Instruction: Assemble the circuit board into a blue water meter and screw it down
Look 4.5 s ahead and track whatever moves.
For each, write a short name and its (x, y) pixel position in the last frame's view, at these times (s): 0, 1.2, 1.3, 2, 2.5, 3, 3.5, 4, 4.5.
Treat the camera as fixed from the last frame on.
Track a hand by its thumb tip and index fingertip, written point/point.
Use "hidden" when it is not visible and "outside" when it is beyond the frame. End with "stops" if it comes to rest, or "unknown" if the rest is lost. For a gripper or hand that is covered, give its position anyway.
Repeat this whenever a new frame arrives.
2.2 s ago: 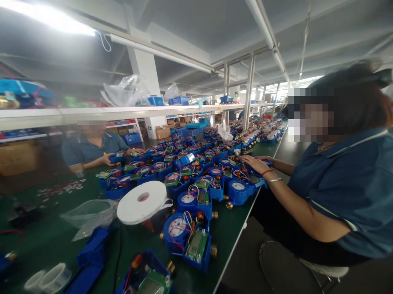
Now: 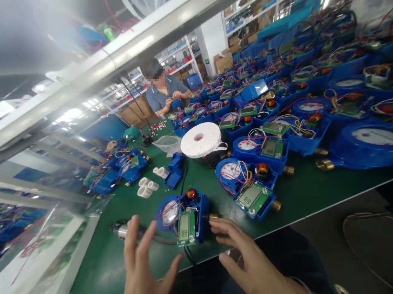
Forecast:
blue water meter: (183, 217) (183, 221) (184, 221) (181, 220) (187, 212) stops
green circuit board with LCD: (187, 227) (156, 217) (158, 215) (193, 236) (184, 226) stops
left hand: (173, 242)/(155, 218) (150, 208)/(159, 205) (151, 206)/(160, 205) (164, 264)/(167, 236) (164, 237)/(170, 213) (142, 192)/(140, 190) (142, 194)/(139, 195) (141, 191)/(140, 189) (152, 186)/(149, 186)
right hand: (221, 255)/(209, 225) (194, 207)/(193, 189) (194, 207)/(194, 189) (196, 199)/(199, 191) (204, 208)/(212, 195) (207, 211)/(212, 195) (218, 216)/(221, 197) (223, 222)/(225, 201) (222, 222)/(222, 203)

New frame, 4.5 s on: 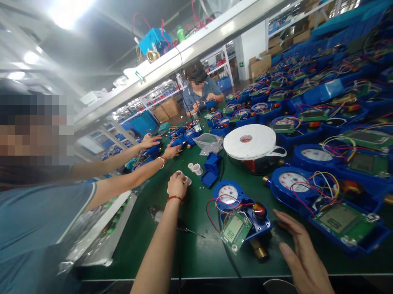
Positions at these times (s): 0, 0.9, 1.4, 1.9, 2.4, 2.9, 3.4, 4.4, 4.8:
green circuit board with LCD: (235, 229) (235, 229) (235, 229) (235, 229) (235, 229) (235, 229) (221, 212) (226, 196) (225, 197)
small white barcode label roll: (187, 180) outside outside outside outside (184, 184) (183, 188) stops
white barcode sticker: hidden hidden hidden hidden hidden (171, 170) (180, 197) (221, 209) (221, 210)
left hand: (188, 181)/(186, 180) outside outside outside unknown
right hand: (282, 241)/(279, 217) outside outside outside outside (293, 258)/(285, 243) (247, 229)/(238, 202) (230, 212)/(235, 191) (230, 212)/(235, 192)

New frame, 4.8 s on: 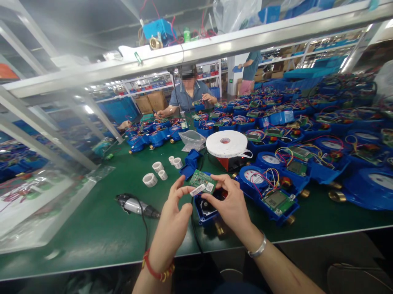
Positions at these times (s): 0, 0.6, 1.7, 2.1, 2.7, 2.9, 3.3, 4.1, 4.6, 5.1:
green circuit board with LCD: (202, 182) (203, 182) (210, 217) stops
small white barcode label roll: (163, 175) (163, 175) (163, 175) (163, 174) (179, 186) (202, 208) (212, 220) (212, 217) (211, 215) (212, 220)
white barcode sticker: (197, 190) (199, 190) (161, 176) (153, 173) (157, 177) (175, 193) hidden hidden hidden hidden
left hand: (189, 204)/(196, 192) (191, 204)/(197, 192) (165, 172)/(161, 165) (160, 171)/(154, 167) (170, 189)/(154, 179) (192, 213)/(171, 195) (203, 223)/(203, 229) (212, 214)/(209, 223) (216, 219)/(209, 223) (185, 210)/(186, 207)
right hand: (204, 195)/(211, 179) (203, 195)/(211, 179) (228, 217)/(209, 208) (234, 221)/(213, 206) (216, 219)/(212, 206) (205, 222)/(206, 215) (214, 229)/(224, 239) (216, 227)/(222, 236) (218, 227)/(218, 234) (219, 235)/(219, 242)

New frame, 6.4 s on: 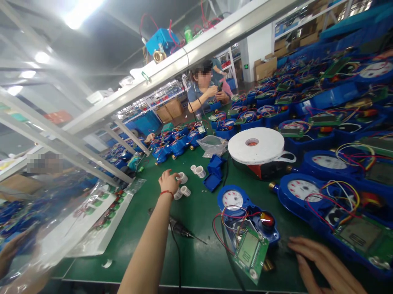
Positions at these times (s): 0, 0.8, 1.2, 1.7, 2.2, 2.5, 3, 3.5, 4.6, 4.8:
green circuit board with LCD: (250, 253) (247, 256) (231, 219) (230, 216) (237, 235) (238, 243) (241, 255) stops
wider white barcode label roll: (182, 178) (193, 280) (201, 248) (206, 231) (211, 235) (221, 243) (231, 253) (233, 236) (179, 181) (179, 181)
white barcode sticker: hidden hidden hidden hidden hidden hidden hidden (173, 277) (241, 280) (253, 280)
left hand: (180, 178)/(177, 176) outside (202, 278)/(201, 275) (205, 263)/(203, 257) (209, 267)/(210, 260) (220, 291)/(216, 282) unknown

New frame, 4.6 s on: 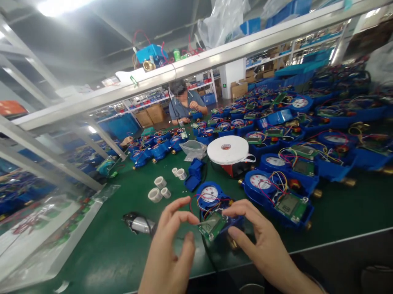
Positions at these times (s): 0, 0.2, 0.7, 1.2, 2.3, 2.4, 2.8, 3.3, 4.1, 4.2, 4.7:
blue water meter: (216, 207) (216, 207) (216, 207) (216, 216) (203, 213) (203, 213) (203, 213) (203, 214) (203, 216) (203, 215) (205, 212)
white barcode sticker: (213, 245) (222, 244) (219, 258) (224, 250) (206, 223) (206, 223) (206, 222) (207, 223) (203, 229) (205, 229) (207, 229)
left hand: (185, 225)/(192, 219) (207, 246)/(214, 237) (210, 266)/(209, 270) (217, 249)/(219, 255) (197, 226)/(200, 228) (198, 225)/(200, 227) (199, 223)/(200, 227) (199, 225)/(200, 229) (204, 226)/(194, 235) (204, 227)/(190, 239) (214, 224)/(185, 222)
right hand: (230, 227)/(226, 220) (229, 232)/(233, 242) (245, 234)/(239, 209) (230, 215)/(225, 201) (212, 213)/(213, 199) (212, 213)/(213, 199) (212, 213)/(213, 199) (213, 214)/(214, 200) (212, 220)/(214, 204) (213, 220)/(214, 204) (216, 221)/(216, 205)

